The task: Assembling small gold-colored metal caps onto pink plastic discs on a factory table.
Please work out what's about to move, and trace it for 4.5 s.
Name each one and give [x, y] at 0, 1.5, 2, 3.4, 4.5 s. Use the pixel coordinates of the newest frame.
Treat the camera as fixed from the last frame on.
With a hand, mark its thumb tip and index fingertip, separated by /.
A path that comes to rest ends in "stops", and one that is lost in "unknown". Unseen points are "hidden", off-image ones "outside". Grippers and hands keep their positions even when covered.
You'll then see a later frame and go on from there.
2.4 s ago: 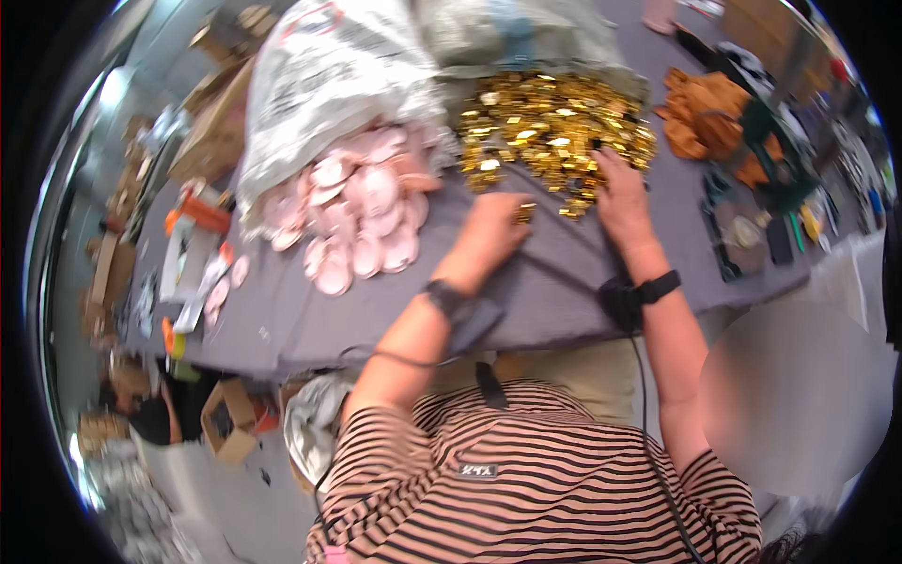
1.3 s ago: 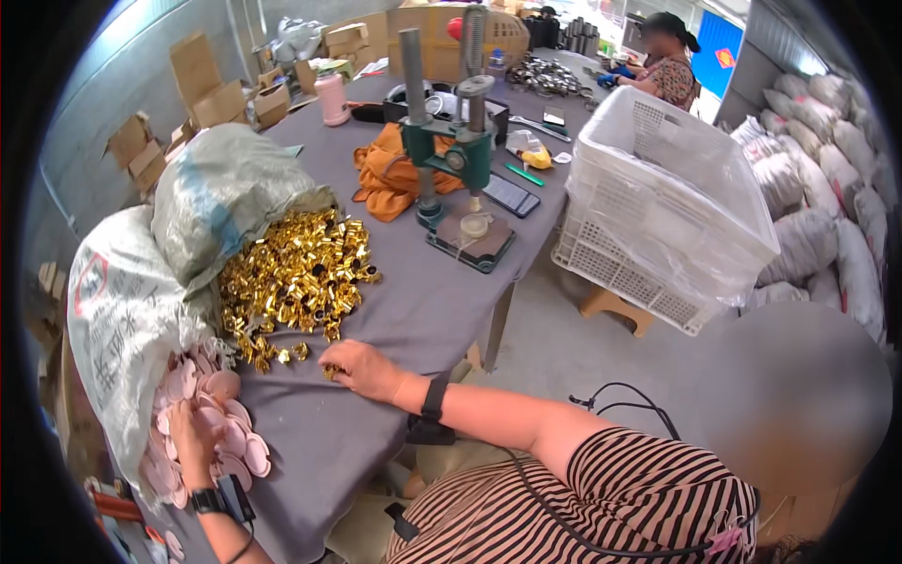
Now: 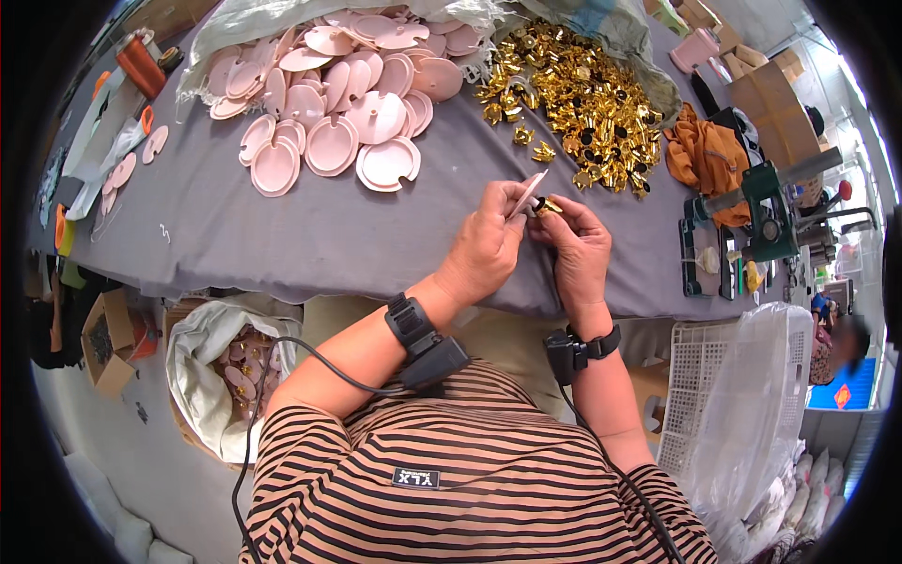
pink plastic disc: [527, 195] [203, 175] stops
gold metal cap: [547, 207] [197, 169] stops
pink plastic disc: [275, 168] [254, 140] [401, 161] [171, 158] [171, 158]
gold metal cap: hidden [586, 182] [596, 178] [181, 165] [181, 165]
left hand: [526, 212]/[529, 189] [286, 163]/[272, 132] [368, 126]/[404, 114] [175, 131]/[181, 139] [333, 32]/[349, 43]
right hand: [549, 215]/[552, 195] [575, 184]/[588, 168] [595, 189]/[604, 173] [522, 224]/[520, 187] [503, 227]/[504, 188]

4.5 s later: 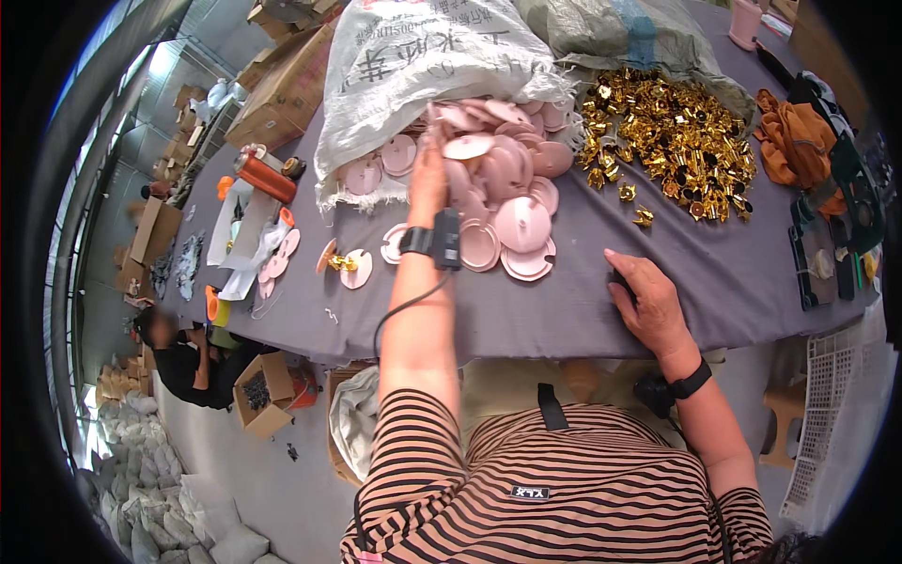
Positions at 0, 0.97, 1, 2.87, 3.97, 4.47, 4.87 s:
pink plastic disc: hidden hidden hidden [449, 217] [574, 306] [364, 264] [372, 243]
gold metal cap: hidden hidden hidden [748, 201] hidden hidden [372, 251]
left hand: [433, 135]/[451, 137] [577, 166]/[582, 156] [573, 166]/[577, 156] [475, 223]/[448, 213] [598, 322]/[594, 277] [391, 253]/[371, 237] [490, 264]/[488, 231]
right hand: [620, 284]/[613, 252] [604, 289]/[600, 251] [603, 289]/[599, 251] [745, 199]/[751, 180] [603, 302]/[604, 277] [664, 230]/[666, 205] [649, 221]/[646, 203]

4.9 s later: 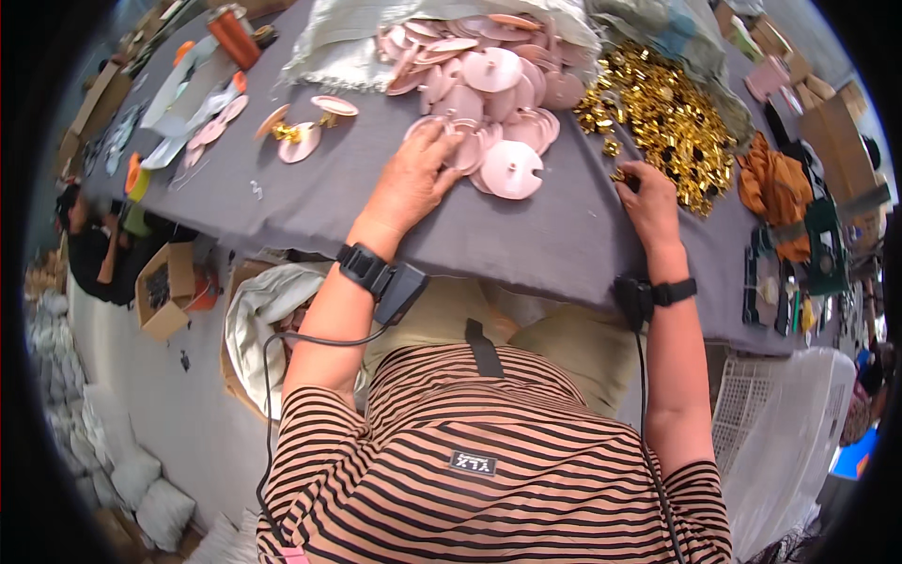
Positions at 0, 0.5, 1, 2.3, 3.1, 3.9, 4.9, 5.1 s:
pink plastic disc: [428, 137] [471, 146] [567, 182] [323, 156] stops
gold metal cap: [622, 176] [637, 195] [584, 196] [319, 144] stops
pink plastic disc: hidden hidden [460, 150] [485, 133] [439, 123] [364, 118] stops
gold metal cap: hidden hidden hidden [613, 172] [456, 142] [371, 108] stops
pink plastic disc: hidden hidden hidden hidden hidden [473, 118] [598, 184] [576, 170]
gold metal cap: hidden hidden hidden hidden hidden [682, 180] [617, 198] [593, 185]
left hand: [452, 168]/[463, 133] [455, 145]/[445, 122] [566, 191]/[562, 168] [485, 150]/[486, 151] [436, 134]/[430, 127] [476, 137]/[473, 122] [604, 208]/[606, 198] [574, 200]/[576, 182]
right hand: [623, 182]/[626, 164] [635, 196]/[640, 184] [579, 208]/[594, 188] [612, 184]/[619, 165] [558, 216]/[568, 194] [677, 187]/[682, 176] [620, 209]/[633, 190] [590, 200]/[598, 184]

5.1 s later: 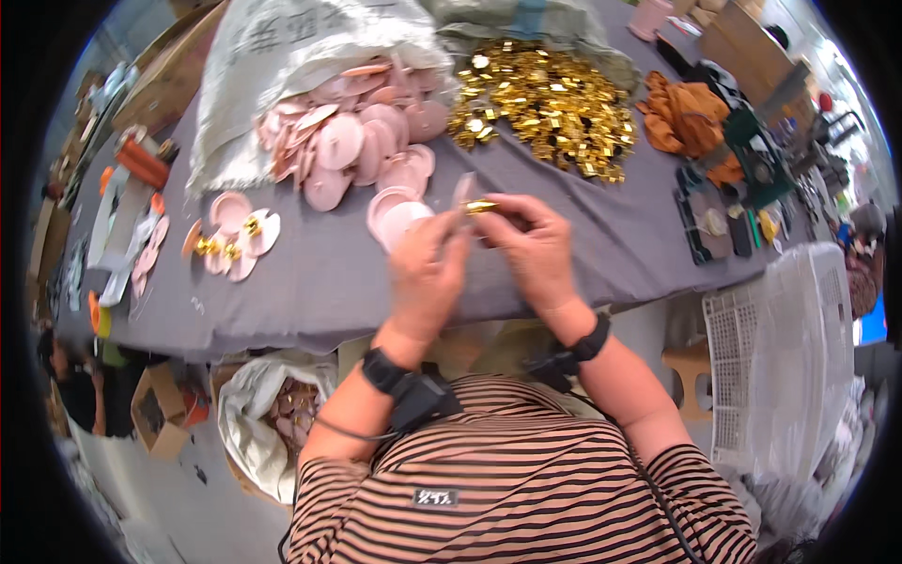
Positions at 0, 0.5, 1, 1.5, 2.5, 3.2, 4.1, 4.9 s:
pink plastic disc: [462, 197] [377, 211] [306, 227] [253, 241] [253, 241] hidden hidden hidden
pink plastic disc: [409, 224] [409, 224] [393, 222] [464, 224] [469, 224] [251, 237] stops
gold metal cap: hidden [598, 158] [577, 176] [586, 167] [481, 236] [251, 236] stops
pink plastic disc: [390, 210] [390, 210] [390, 210] [390, 210] [390, 210] [410, 212] [498, 206] [486, 214]
gold metal cap: hidden hidden hidden hidden hidden [573, 172] [528, 196] [498, 222]
left hand: [463, 230]/[460, 212] [301, 215]/[287, 196] [400, 236]/[384, 199] [458, 213]/[457, 193] [473, 253]/[471, 206] [388, 227]/[377, 195] [491, 211]/[497, 204] [490, 242]/[483, 223]
right hand: [479, 224]/[485, 204] [601, 169]/[605, 148] [580, 191]/[582, 173] [587, 176]/[591, 155] [489, 232]/[489, 216] [576, 172]/[570, 160] [527, 207]/[531, 181] [499, 238]/[505, 217]

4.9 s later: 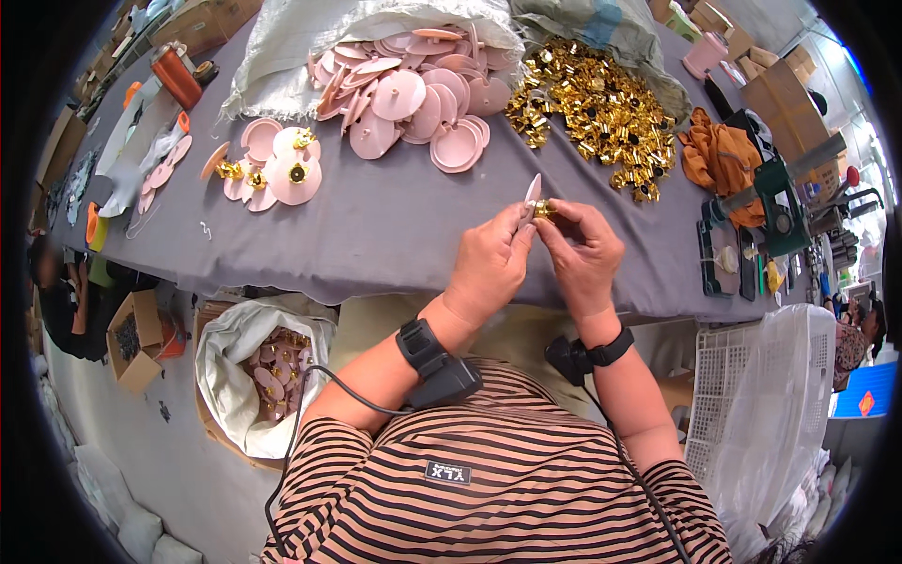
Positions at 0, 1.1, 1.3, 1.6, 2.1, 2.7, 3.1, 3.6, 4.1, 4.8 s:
pink plastic disc: hidden hidden hidden hidden hidden hidden hidden hidden [470, 175] [308, 126]
gold metal cap: hidden [567, 154] [559, 155] [560, 159] [553, 151] [566, 145] [580, 142] [577, 204] [520, 201] [333, 131]
white woven sack: [338, 25] [338, 25] [338, 25] outside outside stops
left hand: [533, 225]/[528, 207] [348, 94]/[333, 78] [386, 68]/[374, 68] [320, 57]/[311, 64] [430, 63]/[423, 47] [362, 114]/[356, 117] [424, 182]/[396, 147] [371, 144]/[380, 121] [470, 183]/[482, 169] [313, 137]/[308, 127]
right hand: [540, 224]/[552, 205] [563, 158]/[573, 149] [553, 158]/[564, 148] [558, 164]/[569, 154] [551, 157]/[563, 146] [562, 150]/[568, 128] [577, 151]/[582, 137] [574, 207]/[581, 194] [523, 214]/[536, 184] [565, 217]/[578, 180]

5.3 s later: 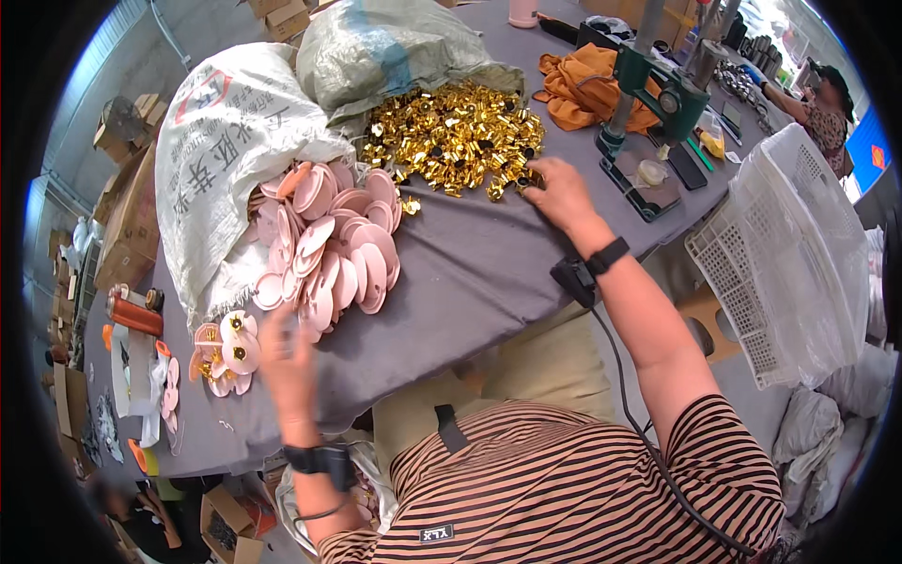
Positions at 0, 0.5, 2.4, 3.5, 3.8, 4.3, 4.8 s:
pink plastic disc: hidden [292, 312] [211, 360] [222, 359] stops
pink plastic disc: hidden hidden hidden [362, 336] [367, 339] [311, 340] [261, 371]
left hand: [303, 326]/[283, 307] [289, 324]/[285, 316] [197, 362]/[191, 357] [328, 320]/[366, 293] [322, 327]/[374, 295] [329, 343]/[295, 324] [354, 296]/[316, 292]
right hand: [538, 187]/[535, 170] [531, 183]/[527, 171] [512, 213]/[508, 202] [384, 336]/[370, 317] [386, 340]/[373, 331] [415, 319]/[405, 292] [536, 182]/[534, 164]

